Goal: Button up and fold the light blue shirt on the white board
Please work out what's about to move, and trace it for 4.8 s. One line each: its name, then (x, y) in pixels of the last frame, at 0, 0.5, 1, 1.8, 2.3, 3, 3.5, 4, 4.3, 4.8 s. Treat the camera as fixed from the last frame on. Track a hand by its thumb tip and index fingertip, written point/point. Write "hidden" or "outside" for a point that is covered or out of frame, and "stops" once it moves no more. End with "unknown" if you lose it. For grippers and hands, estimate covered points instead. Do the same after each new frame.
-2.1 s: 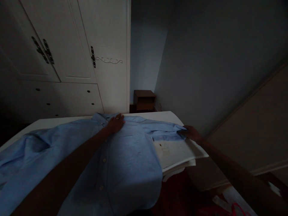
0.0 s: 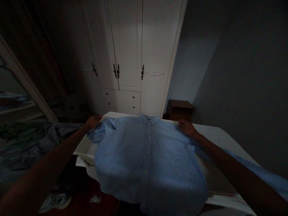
left hand: (102, 116)/(103, 121) (124, 119)/(124, 119) (126, 113)/(126, 116) (134, 119)/(133, 117) (130, 114)/(130, 115) (92, 132)/(89, 132) (83, 117)/(82, 116) (75, 120)/(76, 122) (71, 110)/(75, 110) (84, 94)/(91, 93)
right hand: (178, 125)/(176, 124) (171, 122)/(170, 125) (169, 118)/(168, 121) (165, 123)/(165, 124) (168, 121)/(167, 122) (158, 138)/(156, 136) stops

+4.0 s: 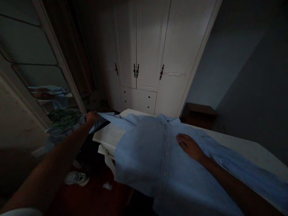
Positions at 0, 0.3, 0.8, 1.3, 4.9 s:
left hand: (101, 112)/(101, 114) (99, 103)/(102, 103) (113, 90)/(118, 89) unknown
right hand: (178, 141)/(175, 139) (178, 141)/(174, 139) (178, 141)/(174, 139) (183, 132)/(180, 131) unknown

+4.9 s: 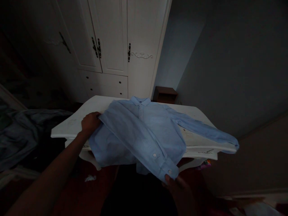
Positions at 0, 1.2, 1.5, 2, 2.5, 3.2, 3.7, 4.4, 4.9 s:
left hand: (101, 117)/(102, 116) (95, 131)/(90, 140) (89, 138)/(91, 148) (90, 145)/(91, 152) (110, 121)/(111, 119) (114, 131)/(114, 124) (113, 135)/(110, 126) (98, 121)/(96, 118) (96, 118)/(97, 116)

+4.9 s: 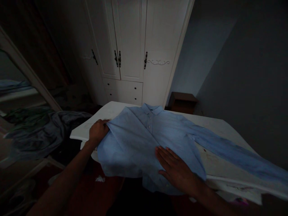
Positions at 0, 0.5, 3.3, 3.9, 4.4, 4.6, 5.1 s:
light blue button-up shirt: (149, 144) (150, 144) (148, 142) (149, 143) (147, 142) (147, 142) (148, 136)
right hand: (160, 170)/(154, 153) (161, 179)/(156, 157) (167, 205)/(162, 196) (172, 209)/(166, 202) (274, 207)/(268, 198) outside outside

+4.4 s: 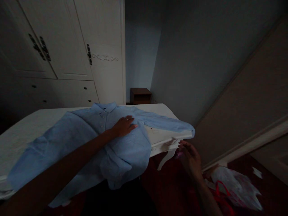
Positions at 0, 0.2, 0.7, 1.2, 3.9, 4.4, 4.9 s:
light blue button-up shirt: (100, 145) (100, 145) (102, 137) (103, 140) hidden hidden (101, 144)
left hand: (137, 125)/(135, 120) (145, 124)/(144, 119) (145, 127)/(144, 120) (146, 127)/(144, 120) (148, 114)/(145, 111) (144, 120)/(141, 113) (139, 116)/(140, 118)
right hand: (181, 146)/(180, 143) (190, 132)/(188, 128) (193, 129)/(190, 127) (202, 96)/(201, 97) unknown

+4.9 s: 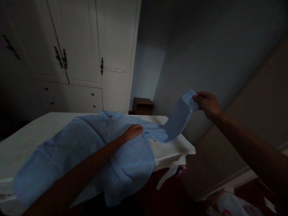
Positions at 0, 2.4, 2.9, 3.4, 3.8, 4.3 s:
right hand: (188, 95)/(187, 97) (144, 136)/(144, 136) (143, 138)/(142, 135) (144, 137)/(140, 134) (146, 138)/(143, 138) (150, 137)/(147, 137)

